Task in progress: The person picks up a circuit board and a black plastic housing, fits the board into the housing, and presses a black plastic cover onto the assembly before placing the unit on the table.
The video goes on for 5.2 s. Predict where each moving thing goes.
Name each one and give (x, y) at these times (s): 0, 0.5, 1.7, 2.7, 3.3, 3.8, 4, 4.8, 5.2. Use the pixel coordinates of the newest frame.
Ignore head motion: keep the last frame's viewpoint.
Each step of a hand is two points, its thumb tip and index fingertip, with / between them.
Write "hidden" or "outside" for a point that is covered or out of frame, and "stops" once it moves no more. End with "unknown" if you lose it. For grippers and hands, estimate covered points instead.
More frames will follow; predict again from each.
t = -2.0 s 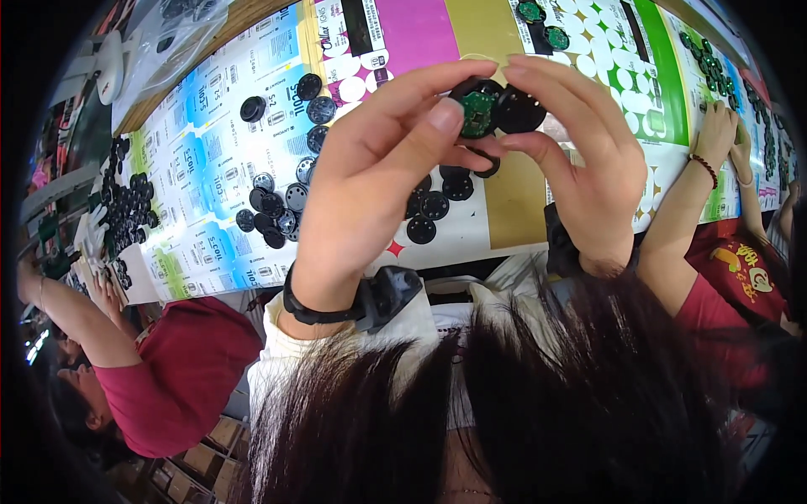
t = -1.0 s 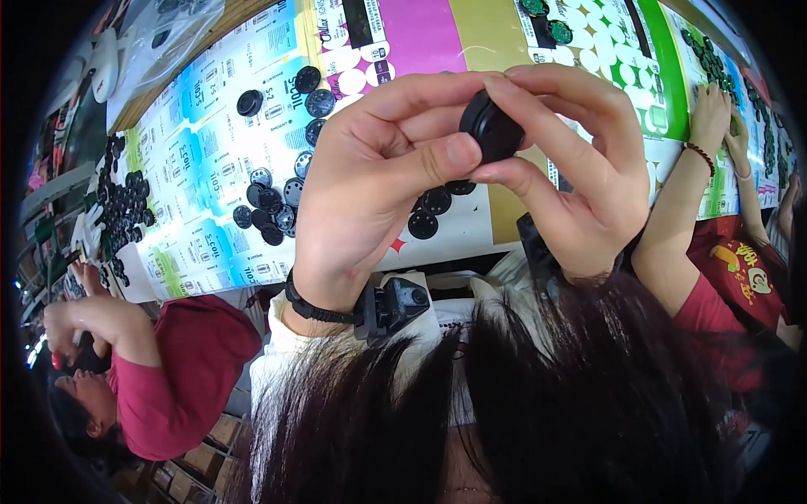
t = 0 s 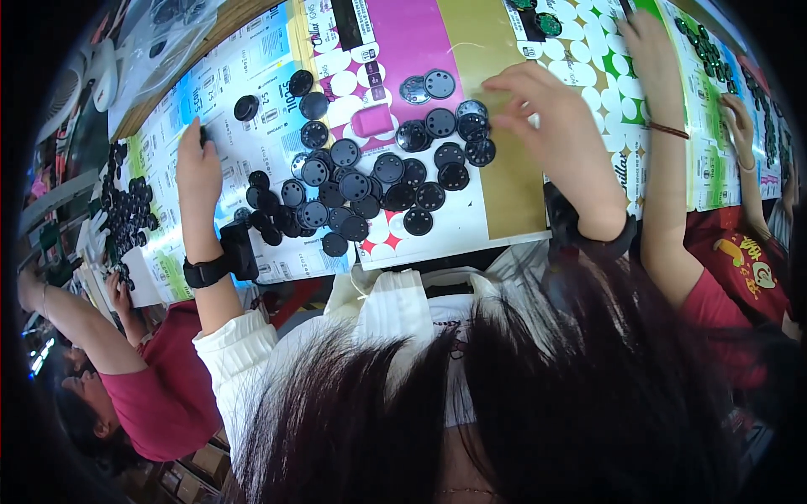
round black housing with green circuit board: (203, 135) hidden (232, 115) stops
round black housing with green circuit board: hidden outside (464, 98) (503, 126) (479, 129) (347, 127) (203, 136) (222, 159) (222, 159)
round black perforated cover: (473, 127) (503, 122) (513, 101) (519, 133) (493, 129) hidden hidden hidden hidden
round black housing with green circuit board: hidden (402, 55) (402, 55) (402, 55) (402, 55) (402, 55) (402, 55) (405, 74) (458, 131)
round black perforated cover: hidden hidden hidden hidden hidden hidden hidden (511, 117) (492, 113)
left hand: (208, 137)/(203, 116) (467, 4)/outside (488, 111)/(476, 64) (481, 137)/(502, 75) (486, 134)/(495, 92) (344, 128)/(359, 103) (219, 137)/(212, 113) (411, 83)/(413, 61) (474, 128)/(481, 91)
right hand: (510, 116)/(497, 79) (509, 135)/(505, 117) (507, 131)/(518, 71) (515, 164)/(524, 88) (507, 136)/(505, 84) (466, 135)/(450, 89) (483, 94)/(466, 60) (519, 125)/(521, 103) (502, 132)/(507, 87)

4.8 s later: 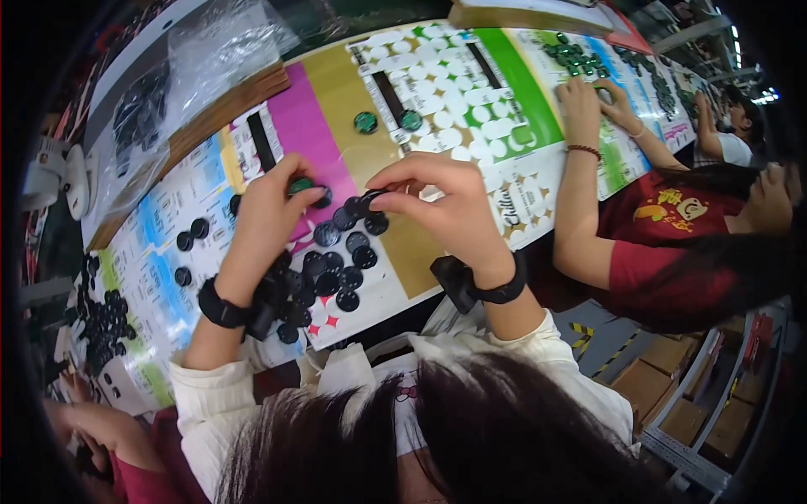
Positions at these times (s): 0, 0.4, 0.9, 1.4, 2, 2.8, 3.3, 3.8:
round black housing with green circuit board: (303, 189) (327, 224) (330, 224) (335, 229) (326, 237) (328, 241) (329, 243) (335, 257)
round black perforated cover: (373, 199) (355, 203) (358, 197) (367, 217) (357, 222) (360, 224) (362, 225) (349, 245)
left hand: (310, 194)/(307, 176) (344, 217)/(345, 189) (334, 219)/(339, 184) (332, 229)/(346, 180) (334, 244)/(338, 192) unknown
right hand: (381, 203)/(377, 187) (368, 212)/(358, 181) (372, 212)/(352, 173) (381, 232)/(361, 187) (371, 243)/(349, 195) unknown

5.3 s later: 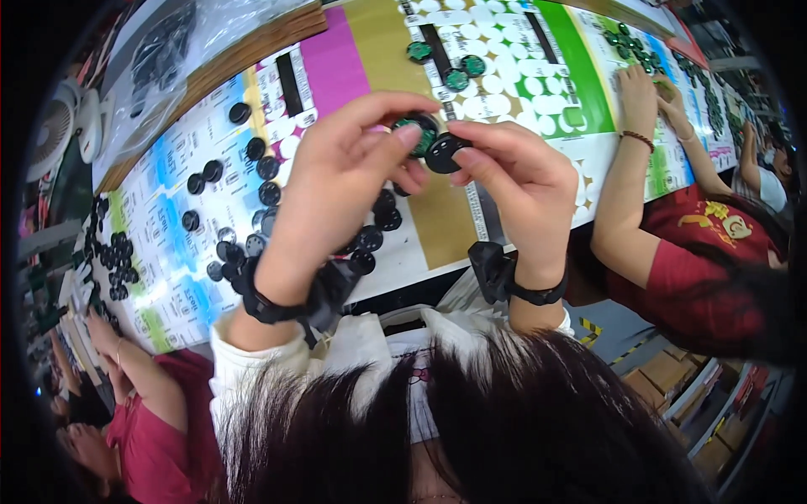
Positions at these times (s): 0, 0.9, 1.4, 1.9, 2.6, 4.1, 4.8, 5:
round black housing with green circuit board: (415, 134) (389, 181) (382, 187) (373, 152) (266, 111) stops
round black perforated cover: (445, 154) (416, 187) (403, 185) (378, 141) hidden hidden hidden hidden
round black housing with green circuit board: (419, 52) (419, 52) (419, 52) (404, 54) (391, 57) (366, 204) (357, 218) (345, 216)
round black perforated cover: hidden hidden hidden (394, 188) hidden (424, 174) (404, 193) (384, 186)
left hand: (424, 140)/(432, 123) (373, 175)/(399, 130) (384, 196)/(397, 142) (370, 145)/(381, 124) (390, 62)/(391, 44) (381, 193)/(389, 134) (388, 216)/(397, 142) (391, 206)/(391, 157)
right hand: (465, 157)/(457, 127) (422, 217)/(423, 145) (419, 206)/(416, 150) (394, 170)/(394, 131) (406, 155)/(385, 139) (431, 194)/(419, 136) (420, 228)/(390, 170) (395, 209)/(371, 155)

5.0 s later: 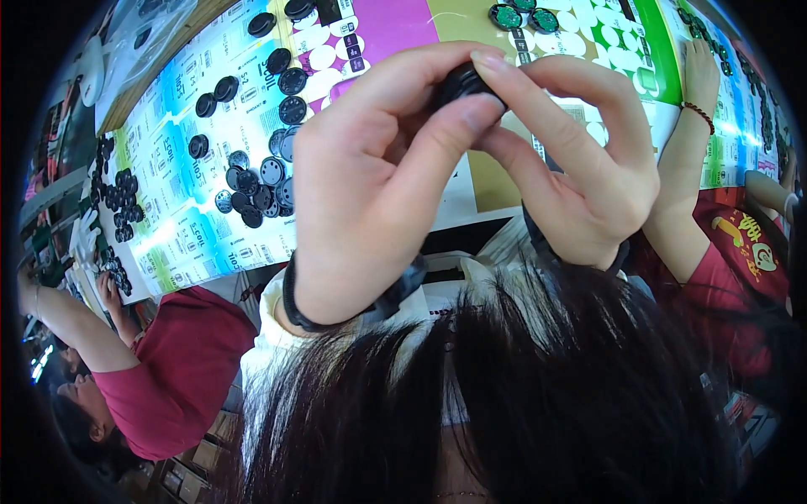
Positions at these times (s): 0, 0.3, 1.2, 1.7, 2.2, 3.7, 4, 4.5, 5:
round black housing with green circuit board: (464, 91) (463, 101) (215, 43) stops
round black housing with green circuit board: (506, 16) (506, 16) (506, 16) (538, 38) (492, 75) (485, 97) (473, 98) (463, 100) (385, 23)
round black perforated cover: hidden hidden (444, 83) (593, 75) (532, 87) (508, 101) (493, 103) (466, 91) hidden
left hand: (488, 117)/(488, 54) (454, 93)/(478, 67) outside (536, 54)/(539, 28) (506, 76)/(518, 43) (465, 123)/(478, 39) (459, 124)/(470, 49) (466, 100)/(472, 58) outside
right hand: (482, 126)/(478, 33) (469, 122)/(471, 47) (452, 89)/(451, 70) (602, 85)/(604, 57) (548, 93)/(544, 45) (484, 164)/(512, 56) (487, 148)/(491, 59) (474, 123)/(480, 45) (461, 144)/(449, 108)

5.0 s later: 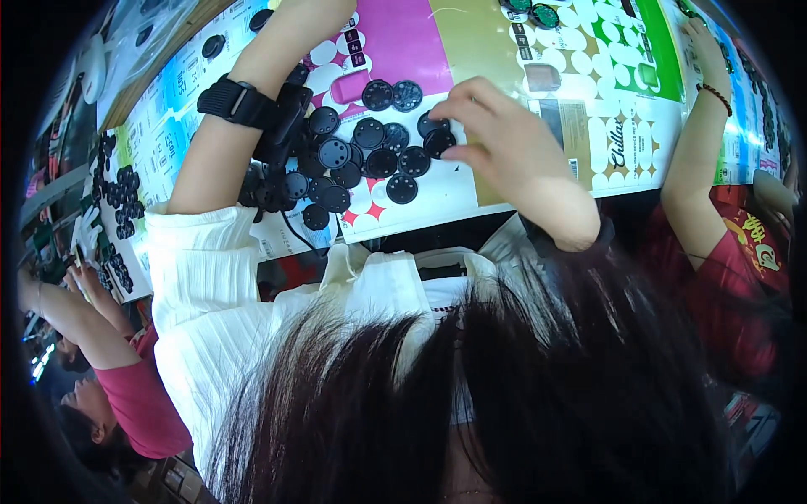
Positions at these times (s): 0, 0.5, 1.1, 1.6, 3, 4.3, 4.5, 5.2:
round black housing with green circuit board: (383, 24) outside stops
round black housing with green circuit board: hidden outside outside (366, 11) (409, 133) outside outside outside
round black perforated cover: (440, 142) (440, 142) (534, 69) (542, 90) (449, 139) hidden hidden hidden
round black housing with green circuit board: (545, 16) (545, 16) (545, 16) (545, 16) (545, 16) (545, 16) (545, 16) (516, 24)
left hand: outside (498, 3)/outside outside (389, 10)/outside (391, 143)/(416, 50) outside outside (509, 30)/(511, 13)
right hand: (455, 141)/(442, 105) (459, 147)/(449, 130) (545, 85)/(541, 56) (547, 94)/(549, 50) (437, 180)/(462, 67) (449, 99)/(452, 51) (442, 130)/(444, 95) (440, 130)/(446, 114)

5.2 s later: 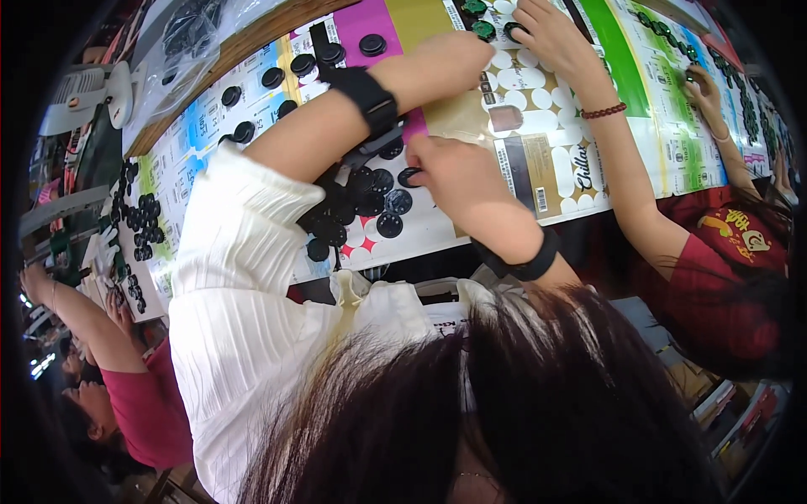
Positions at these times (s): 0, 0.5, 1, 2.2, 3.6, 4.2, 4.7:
round black housing with green circuit board: (474, 76) (459, 83) (478, 108) (449, 168) (267, 66) stops
round black perforated cover: (411, 178) (487, 142) (505, 114) (480, 156) hidden hidden hidden
round black housing with green circuit board: hidden (482, 31) (482, 31) (482, 31) (482, 31) (486, 69) (448, 115)
round black perforated cover: hidden (442, 163) (442, 163) hidden (447, 140) (531, 118) (478, 130)
left hand: (478, 78)/(478, 62) (457, 85)/(457, 67) (481, 112)/(497, 84) (442, 152)/(464, 101) (379, 28)/(380, 8) (487, 68)/(486, 56) (455, 125)/(449, 77)
right hand: (420, 174)/(425, 160) (497, 144)/(496, 121) (519, 119)/(523, 86) (479, 181)/(487, 118) (462, 150)/(444, 130) (540, 123)/(540, 95) (497, 145)/(491, 103)

